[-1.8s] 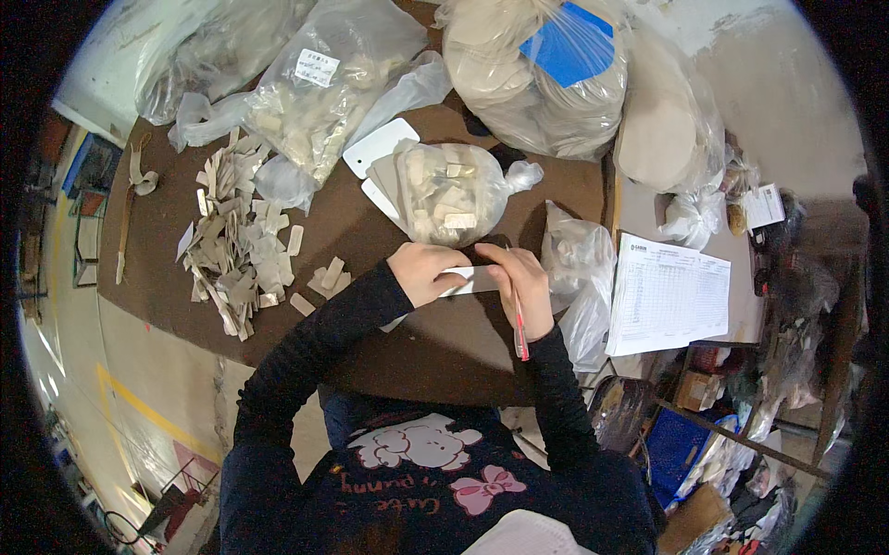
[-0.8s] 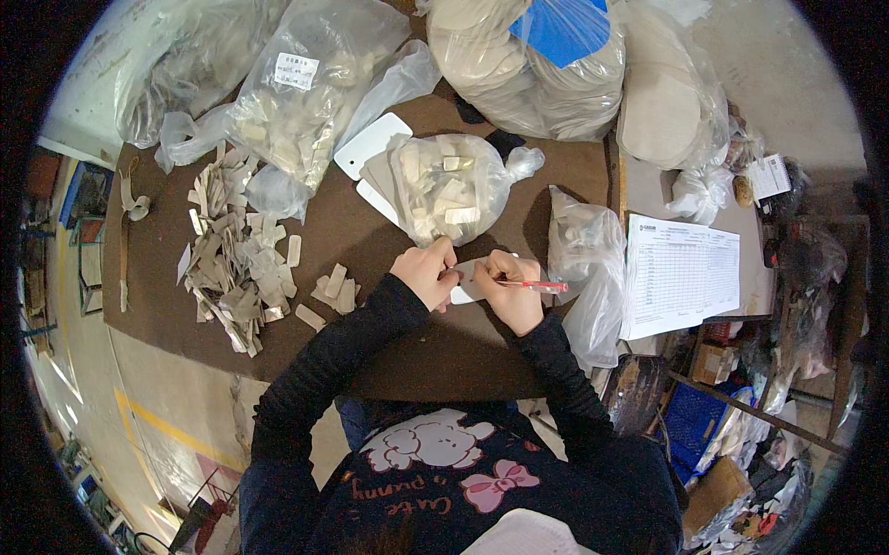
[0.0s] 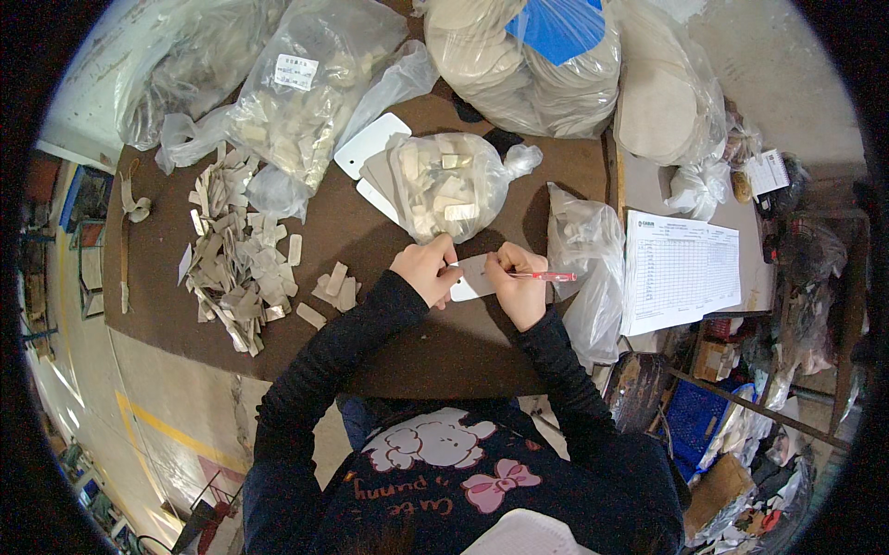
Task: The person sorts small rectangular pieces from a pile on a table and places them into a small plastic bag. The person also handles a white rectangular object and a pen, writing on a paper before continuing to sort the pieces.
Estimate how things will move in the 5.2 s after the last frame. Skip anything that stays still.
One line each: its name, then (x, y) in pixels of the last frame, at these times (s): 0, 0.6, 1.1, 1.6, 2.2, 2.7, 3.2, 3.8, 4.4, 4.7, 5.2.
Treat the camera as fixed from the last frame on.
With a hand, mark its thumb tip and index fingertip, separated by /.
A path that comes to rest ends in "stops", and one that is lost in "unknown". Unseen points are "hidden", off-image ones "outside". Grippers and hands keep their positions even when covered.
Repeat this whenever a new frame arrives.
red pen: (542, 276) (564, 275) (559, 272) (566, 271) (534, 258) stops
white tag card: (474, 277) (484, 274) (482, 274) (486, 272) (447, 226) (704, 312) (697, 299) (735, 249) hidden hidden hidden
translucent white bag of pieces: (588, 261) (588, 261) (588, 261) (588, 261) (588, 261) (579, 262) (670, 282) (662, 223) (642, 196) (679, 240) (546, 288)
left hand: (458, 271)/(445, 266) (458, 270)/(445, 265) (457, 269)/(445, 264) (457, 268)/(446, 264) (406, 226)/(403, 221) (544, 339)/(560, 321) (672, 252)/(684, 248) (683, 201)/(710, 160) (680, 119)/(681, 92) (726, 251)/(734, 225) (607, 264)/(604, 246)
right hand: (486, 255)/(507, 271) (517, 243)/(531, 265) (516, 247)/(534, 266) (524, 244)/(540, 264) (518, 260)/(531, 228) (708, 338)/(718, 323) (702, 328)/(719, 311) (731, 262)/(740, 225) (709, 266)/(747, 185) (639, 201)/(644, 152) (688, 112)/(667, 160)

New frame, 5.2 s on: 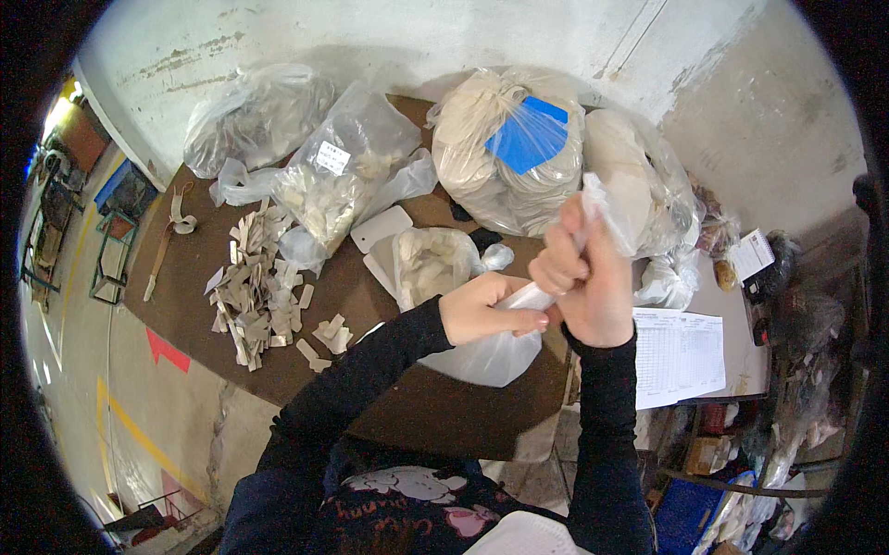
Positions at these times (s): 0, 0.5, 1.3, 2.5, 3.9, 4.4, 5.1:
translucent white bag of pieces: (493, 347) (482, 343) (514, 349) (522, 352) (134, 244) (158, 279) (158, 279)
left hand: (543, 329)/(548, 318) (509, 282)/(525, 278) (547, 302)/(544, 312) (558, 321)/(560, 320) (128, 203)/(116, 204) (149, 256)/(153, 234) (205, 350)/(216, 315)
right hand: (592, 195)/(572, 234) (493, 354)/(515, 334) (556, 320)/(560, 309) (570, 324)/(573, 319) (698, 396)/(718, 355) (691, 367)/(713, 324) (691, 381)/(713, 326)

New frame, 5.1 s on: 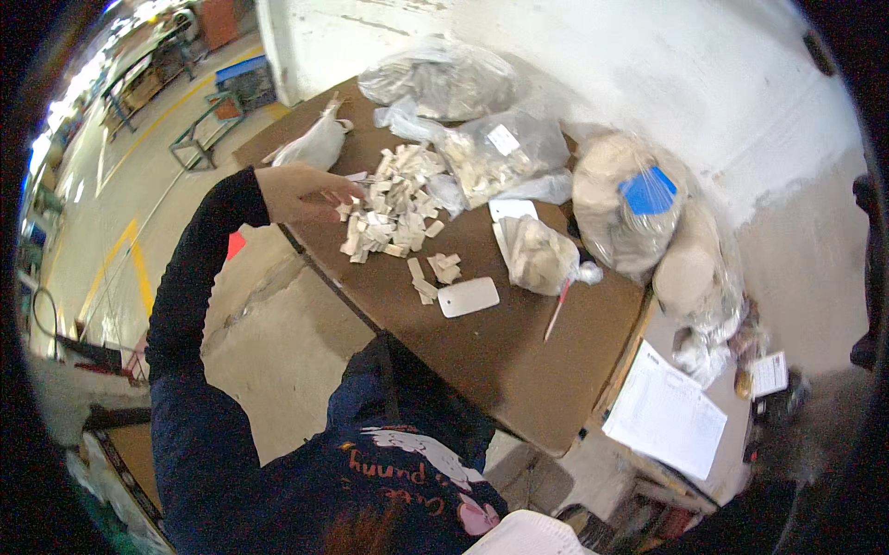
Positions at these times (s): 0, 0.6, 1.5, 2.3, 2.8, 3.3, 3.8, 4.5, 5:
small knotted clear bag of pieces: (542, 257) (542, 257) (583, 100) hidden hidden hidden hidden hidden hidden
labelled clear bag of pieces: (500, 153) (500, 153) (500, 153) (491, 164) (502, 147) (536, 154) stops
crumpled empty plastic bag: (545, 187) (545, 187) (545, 187) (545, 187) (545, 187) (545, 187) (534, 184) (564, 133) (508, 168)
left hand: (332, 215)/(357, 195) (374, 315)/(419, 309) (376, 93)/(371, 79) (441, 136)/(442, 133) (350, 88)/(352, 84) (364, 91)/(367, 87) (361, 92)/(363, 87) (540, 180)/(526, 125) (530, 176)/(539, 165)
right hand: (719, 351)/(736, 312) (568, 270)/(569, 247) (613, 93)/(607, 85) (545, 134)/(543, 141) (561, 120)/(556, 119) (605, 115)/(610, 99) (540, 192)/(542, 192) (582, 134)/(563, 115) (554, 164)/(549, 135)

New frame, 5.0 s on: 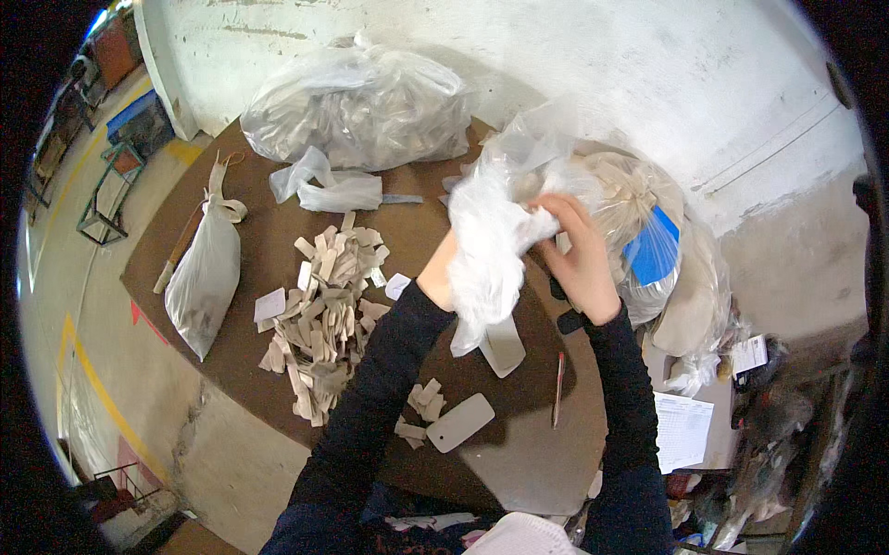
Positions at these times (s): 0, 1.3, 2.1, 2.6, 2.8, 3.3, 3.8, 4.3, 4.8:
white tag card: (481, 289) (481, 289) (481, 289) (481, 289) (481, 289) (481, 289) (496, 370) hidden hidden
stack of grey and white cards: (501, 347) (501, 347) (501, 347) (484, 321) (475, 287) (517, 312) (496, 363) (467, 411) (573, 354)
crumpled empty plastic bag: (489, 250) (624, 178) stops
small thin white plastic bag: (326, 185) (326, 185) (432, 171) (371, 205) (326, 205) (274, 215) (125, 280) (166, 296) (328, 281)
left hand: (518, 252)/(526, 227) (421, 200)/(421, 183) (430, 189)/(429, 165) (260, 170)/(268, 151) (208, 185)/(212, 169) (168, 228)/(165, 203) (87, 366)/(60, 368) (280, 271)/(219, 252) (376, 246)/(341, 217)
right hand: (552, 235)/(547, 197) (684, 217)/(694, 189) (597, 454)/(631, 446) (485, 340)/(498, 303) (478, 314)/(483, 265) (511, 339)/(523, 295) (499, 388)/(501, 366) (496, 423)/(484, 405) (583, 372)/(591, 361)

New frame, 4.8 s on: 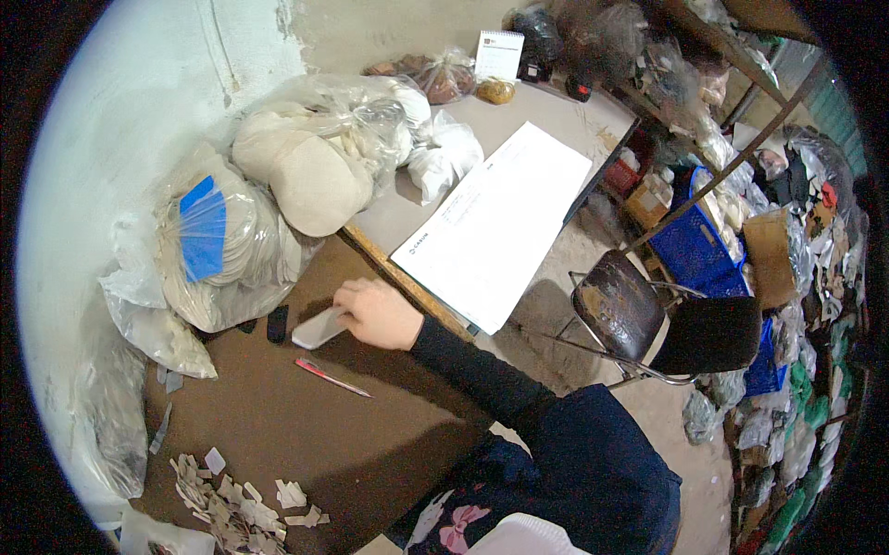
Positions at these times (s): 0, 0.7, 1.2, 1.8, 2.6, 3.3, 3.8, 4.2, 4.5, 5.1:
stack of grey and white cards: (320, 327) (346, 302) stops
small thin white plastic bag: (164, 534) (293, 496) (286, 386) (244, 394) (296, 373) (316, 385) (306, 383) (285, 379) (303, 383) (314, 371)
left hand: (146, 510)/(139, 511) (213, 448)/(191, 439) (234, 410)/(212, 405) (315, 388)/(302, 388) (324, 376)/(311, 370) (305, 396)/(303, 384) (293, 393)/(288, 374) (290, 414)/(271, 390) (340, 408)/(327, 392) (329, 410)/(304, 382)
right hand: (350, 318)/(342, 305) (345, 489)/(282, 452) (338, 343)/(321, 352) (314, 379)/(302, 363) (339, 324)/(326, 327) (329, 342)/(309, 346) (335, 378)/(306, 342) (334, 376)/(305, 363) (335, 390)/(318, 381) (332, 397)/(321, 388)

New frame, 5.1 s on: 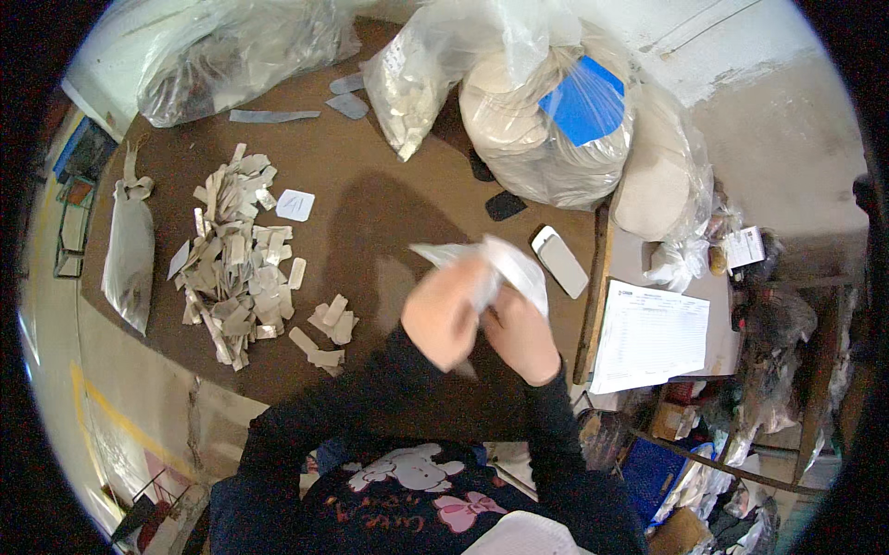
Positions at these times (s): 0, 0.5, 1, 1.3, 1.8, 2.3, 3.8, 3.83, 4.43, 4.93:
small thin white plastic bag: (497, 273) (449, 238) (423, 241) (423, 241) (423, 241) (423, 241) (423, 241) (423, 241) (423, 241) (392, 220)
handful of small beige pieces: (329, 326) (329, 326) (327, 333) (330, 314) (381, 298) (357, 321) (380, 227) (379, 229) (392, 216) (380, 225)
pile of small beige pieces: (236, 258) (236, 258) (236, 258) (257, 251) (255, 235) stops
small white paper slip: (179, 259) (179, 259) (179, 259) (230, 222) (258, 215) stops
left hand: (468, 310)/(486, 272) (432, 239)/(429, 210) (188, 272)/(169, 250) (277, 257)/(243, 224) (258, 294)/(250, 272) (349, 312)/(364, 276) (386, 226)/(391, 216) (385, 226)/(390, 217) (372, 212)/(378, 195) (373, 232)/(370, 206)
right hand: (479, 303)/(478, 287) (459, 234)/(457, 224) (352, 378)/(317, 329) (341, 339)/(315, 316) (386, 311)/(374, 277) (374, 327)/(353, 297) (399, 221)/(405, 213) (401, 222)/(406, 215) (428, 196)/(432, 194) (401, 218)/(397, 190)

